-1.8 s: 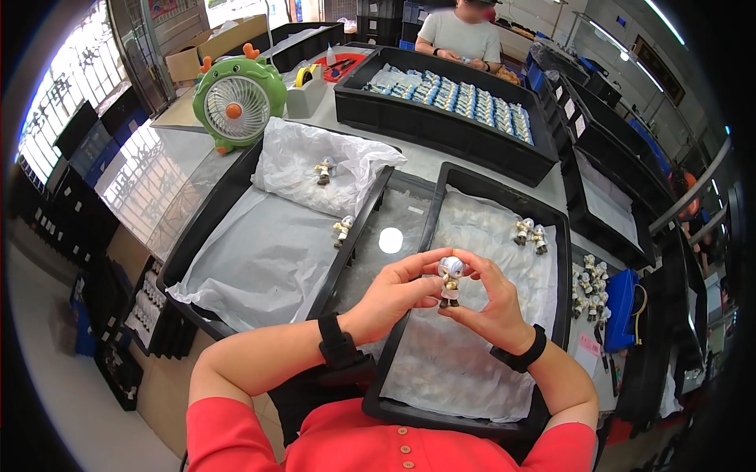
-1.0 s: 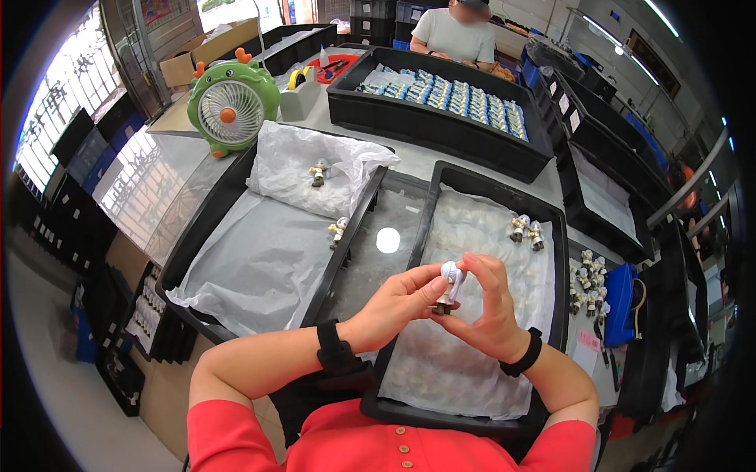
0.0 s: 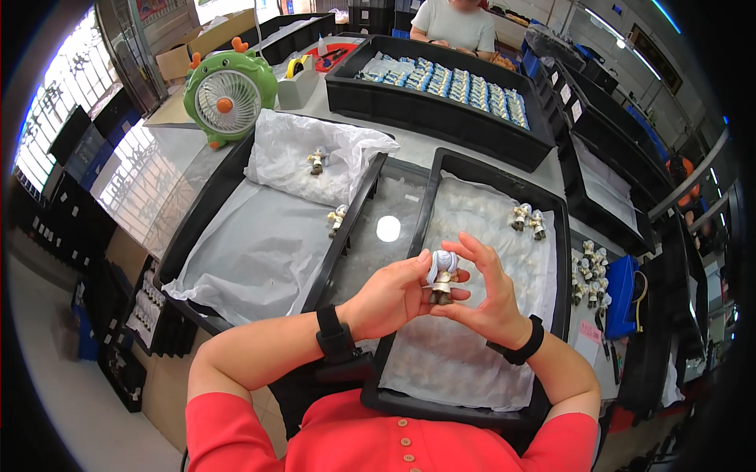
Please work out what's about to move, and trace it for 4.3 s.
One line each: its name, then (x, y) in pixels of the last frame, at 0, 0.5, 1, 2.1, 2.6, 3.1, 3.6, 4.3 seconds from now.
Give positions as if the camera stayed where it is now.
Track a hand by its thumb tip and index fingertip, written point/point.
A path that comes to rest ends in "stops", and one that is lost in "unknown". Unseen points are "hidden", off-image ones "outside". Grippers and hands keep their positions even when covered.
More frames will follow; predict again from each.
white-haired figurine in white and gold outfit: (443, 277) (436, 269) (436, 267) (318, 216) stops
white-haired figurine in white and gold outfit: (521, 216) (521, 216) (521, 216) (521, 216) (521, 216) (521, 216) (502, 226) (463, 247)
left hand: (425, 246)/(460, 259) (415, 241)/(455, 251) (415, 240)/(453, 250) (337, 203)/(313, 196) (323, 210)/(316, 196) (326, 209)/(319, 207) (358, 225)/(362, 210) (450, 266)/(451, 234)
right hand: (436, 313)/(463, 232) (443, 304)/(468, 230) (446, 299)/(466, 237) (470, 268)/(479, 227) (470, 266)/(473, 232) (458, 269)/(458, 245) (509, 228)/(510, 207) (458, 278)/(478, 215)

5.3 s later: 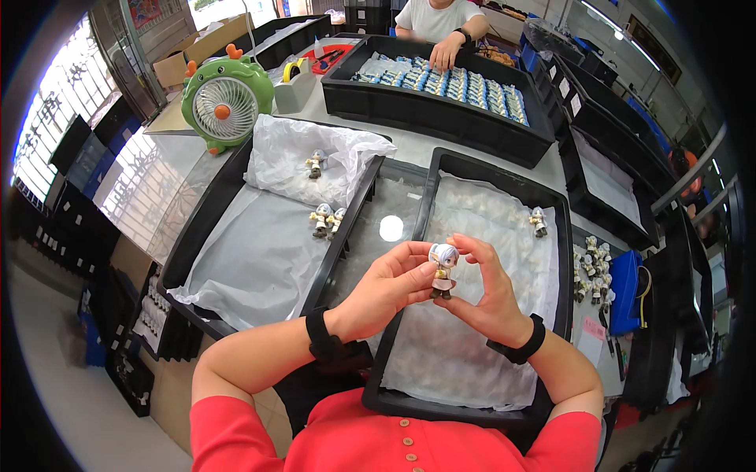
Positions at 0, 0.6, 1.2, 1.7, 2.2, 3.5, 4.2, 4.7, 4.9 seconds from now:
white-haired figurine in white and gold outfit: (443, 271) (444, 274) (443, 274) (441, 291) (440, 284) (436, 278) (432, 281) (447, 276) (438, 274)
left hand: (431, 263)/(441, 252) (427, 257)/(443, 251) (429, 263)/(437, 247) (444, 281)/(460, 271) (431, 262)/(460, 261) (431, 260)/(455, 254) (445, 283)/(452, 253) (439, 266)/(454, 249) (443, 271)/(442, 246)
right hand: (443, 300)/(458, 237) (441, 306)/(459, 235) (442, 305)/(459, 240) (425, 319)/(440, 254) (431, 319)/(442, 250) (438, 312)/(446, 249) (440, 301)/(453, 255) (445, 311)/(459, 240) (443, 304)/(457, 243)

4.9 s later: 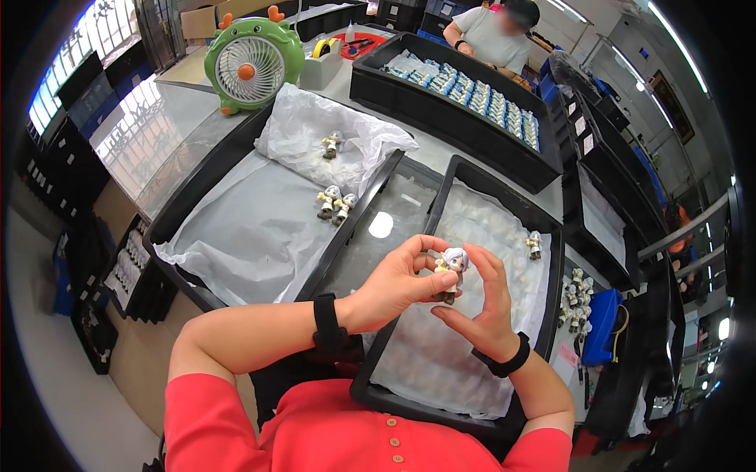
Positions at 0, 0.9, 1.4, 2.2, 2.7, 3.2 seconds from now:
white-haired figurine in white and gold outfit: (450, 275) (453, 273) (452, 281) (450, 256) (356, 213) (313, 193)
left hand: (451, 274)/(449, 250) (440, 257)/(445, 249) (447, 272)/(454, 248) (446, 240)/(462, 230) (307, 179)/(297, 170) (319, 192)/(312, 180)
right hand: (441, 306)/(469, 249) (447, 304)/(468, 248) (444, 302)/(471, 262) (449, 308)/(504, 245) (462, 289)/(502, 234) (462, 275)/(482, 233)

